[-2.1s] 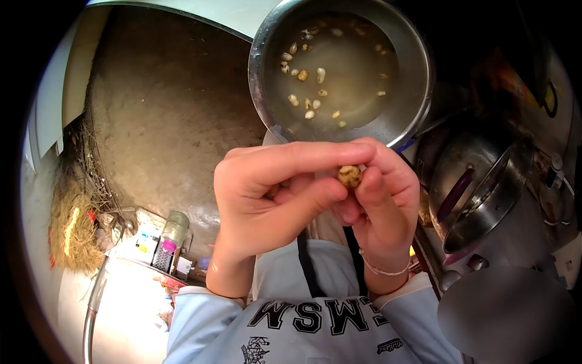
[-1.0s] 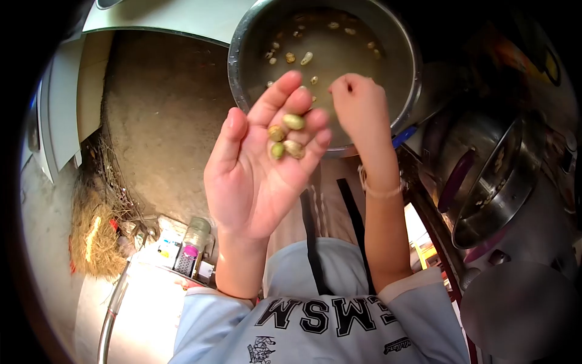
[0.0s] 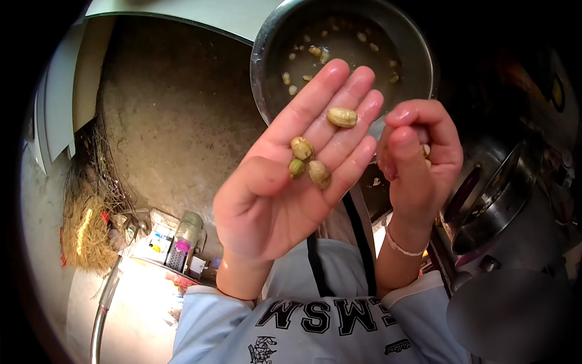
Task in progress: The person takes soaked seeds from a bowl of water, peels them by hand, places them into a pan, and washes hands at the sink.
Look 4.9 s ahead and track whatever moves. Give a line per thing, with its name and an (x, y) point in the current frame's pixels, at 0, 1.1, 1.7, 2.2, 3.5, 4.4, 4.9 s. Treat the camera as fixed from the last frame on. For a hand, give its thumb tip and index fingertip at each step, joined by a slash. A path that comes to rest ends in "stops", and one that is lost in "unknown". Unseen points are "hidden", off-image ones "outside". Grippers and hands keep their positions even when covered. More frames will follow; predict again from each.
handful of speckled peanuts: (425, 156) (364, 157) (375, 188) (382, 166) hidden (441, 174) (455, 232)
handful of greenish peanuts: (314, 152) (331, 141) (335, 144) (313, 139) hidden hidden hidden
left hand: (289, 160)/(334, 70) (279, 135)/(338, 71) (277, 133)/(346, 77) (294, 143)/(319, 107) (352, 55)/(360, 68) (426, 96)/(439, 99) (392, 233)/(432, 124)
right hand: (395, 128)/(399, 113) (372, 154)/(357, 157) (336, 162)/(352, 133) (411, 154)/(372, 139) (409, 161)/(401, 162) (454, 135)/(446, 127) (443, 229)/(429, 203)

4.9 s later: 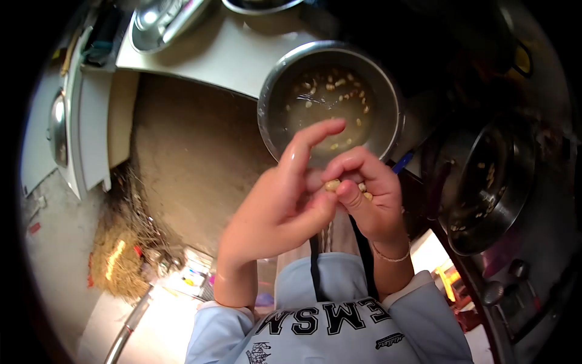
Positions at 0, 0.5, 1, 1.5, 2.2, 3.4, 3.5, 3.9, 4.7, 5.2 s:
handful of speckled peanuts: (362, 190) (441, 296) (498, 207) (520, 133) (516, 128) hidden hidden hidden hidden hidden
left hand: (322, 196)/(331, 135) (429, 268)/(428, 264) (540, 251)/(541, 249) (540, 147)/(544, 141) (540, 146)/(543, 137) (572, 191)/(574, 182) (565, 228)/(569, 213) (332, 302)/(326, 293) (324, 257)/(318, 246) (267, 195)/(270, 179)
right hand: (346, 187)/(337, 175) (444, 283)/(439, 288) (517, 214)/(517, 214) (524, 128)/(525, 129) (520, 123)/(521, 126) (524, 166)/(522, 166) (533, 176)/(531, 176) (532, 186)/(530, 187) (558, 232)/(554, 207) (372, 175)/(363, 166)

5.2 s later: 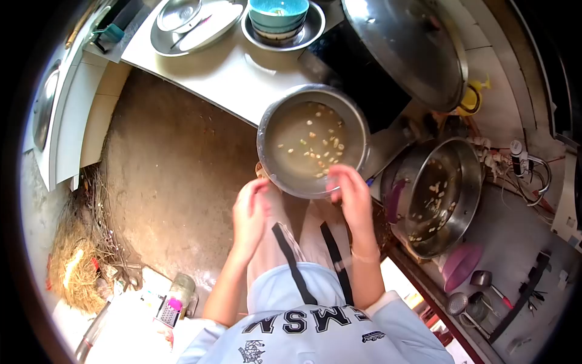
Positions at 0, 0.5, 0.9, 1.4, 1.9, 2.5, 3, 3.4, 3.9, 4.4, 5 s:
yellow-brown peanut: hidden hidden hidden (321, 130) (331, 131) (329, 134) (332, 137) (338, 132) (338, 134) (337, 142) (317, 138)
small cream peanut: hidden hidden hidden hidden hidden (331, 127) (325, 135) (307, 132) (301, 140) hidden hidden
left hand: (261, 195)/(265, 183) (292, 139)/(280, 132) (297, 131)/(295, 122) (313, 122)/(316, 110) (320, 121)/(321, 111) (245, 136)/(247, 128) (329, 143)/(322, 132) (308, 135)/(308, 126) (322, 145)/(318, 131) (336, 157)/(333, 135) (317, 139)/(317, 133)
right hand: (347, 179)/(340, 173) (328, 142)/(336, 129) (305, 126)/(307, 119) (335, 119)/(327, 120) (340, 122)/(324, 119) (341, 124)/(324, 120) (344, 124)/(323, 139) (350, 132)/(331, 125) (343, 133)/(325, 132) (363, 131)/(328, 147) (321, 140)/(311, 135)

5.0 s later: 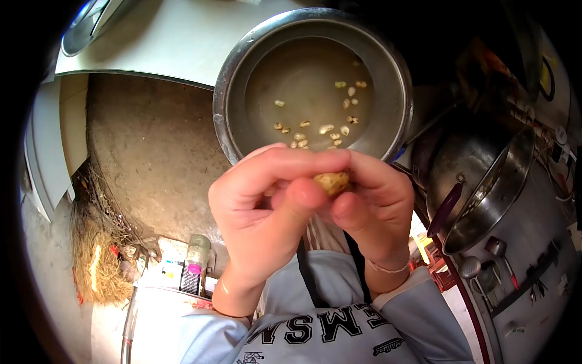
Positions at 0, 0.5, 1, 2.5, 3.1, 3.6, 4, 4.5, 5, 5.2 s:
yellow-brown peanut: (332, 183) (314, 191) (222, 165) (227, 191) (231, 210) (235, 228) (282, 229) (273, 202) (274, 182) (263, 172)
small cream peanut: hidden (249, 194) hidden (226, 221) hidden hidden hidden hidden hidden hidden
small olive-tan peanut: hidden hidden (309, 180) (291, 199) (322, 202) (329, 215) (330, 210) (331, 203) (299, 205) (266, 187)
left hand: (331, 187)/(331, 159) (311, 201)/(297, 162) (173, 180)/(239, 136) (189, 181)/(244, 180) (102, 324)/(102, 311) (202, 212)/(232, 218) (247, 215)/(294, 198) (249, 186)/(282, 197) (243, 169)/(282, 175) (241, 154)/(261, 157)
right hand: (345, 203)/(314, 168) (311, 214)/(301, 188) (295, 183)/(276, 136) (326, 195)/(272, 186) (341, 198)/(309, 193) (348, 191)/(317, 226) (280, 251)/(305, 246) (333, 210)/(310, 207) (290, 216)/(301, 190) (318, 172)/(313, 160)

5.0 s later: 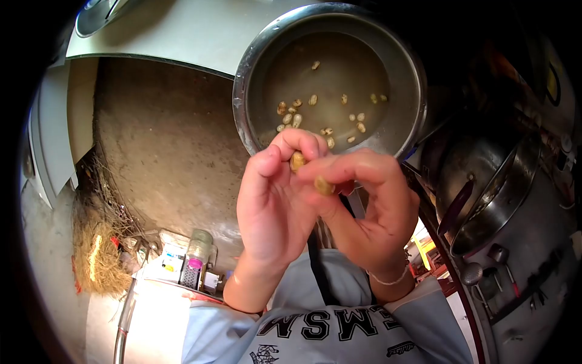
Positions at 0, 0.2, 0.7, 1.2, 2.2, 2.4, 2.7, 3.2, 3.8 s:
yellow-brown peanut: (297, 162) (284, 154) (266, 156) (249, 157) (293, 117) (295, 124) (299, 134) (293, 138) (285, 146)
small olive-tan peanut: (324, 186) (286, 170) hidden hidden hidden hidden hidden hidden hidden
plump pale peanut: hidden hidden hidden (330, 110) (333, 112) (346, 128) (341, 125) (334, 129) (327, 132)
left hand: (265, 148)/(306, 155) (262, 135)/(283, 139) (238, 132)/(242, 121) (279, 129)/(278, 114) (342, 123)/(311, 111) (366, 153)/(323, 133) (358, 139)/(311, 136) (342, 142)/(302, 141) (308, 135)/(299, 145)
right hand: (313, 198)/(327, 170) (340, 157)/(336, 144) (352, 117)/(352, 100) (339, 111)/(322, 90) (344, 112)/(338, 99) (354, 112)/(348, 110) (352, 102)/(342, 113) (351, 112)/(336, 120) (336, 132)/(317, 121)

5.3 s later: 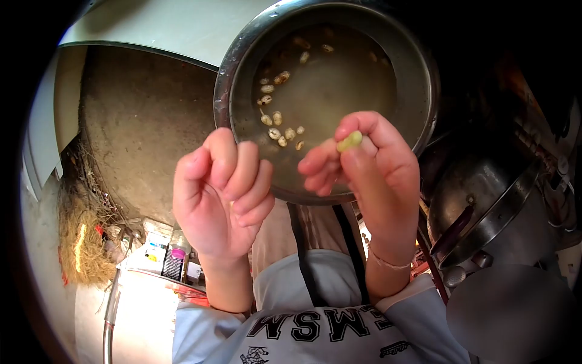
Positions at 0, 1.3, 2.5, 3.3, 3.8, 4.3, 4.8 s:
plump pale peanut: hidden (219, 165) (272, 208) (276, 174) hidden hidden hidden
long pale peanut: hidden (280, 117) (328, 175) (281, 142) (302, 157) (286, 156) (299, 162)
small green peanut: hidden (326, 120) hidden (351, 130) (347, 134) (343, 139) (338, 143)
left hand: (203, 148)/(214, 174) (263, 127)/(258, 95) (302, 165)/(301, 156) (260, 108)/(284, 146) (274, 137)/(281, 167) (254, 123)/(282, 155) (276, 130)/(300, 161)
right hand: (350, 139)/(337, 130) (297, 123)/(300, 109) (346, 144)/(342, 155) (316, 163)/(320, 110) (298, 137)/(298, 138) (299, 132)/(289, 134) (300, 147)/(307, 148)

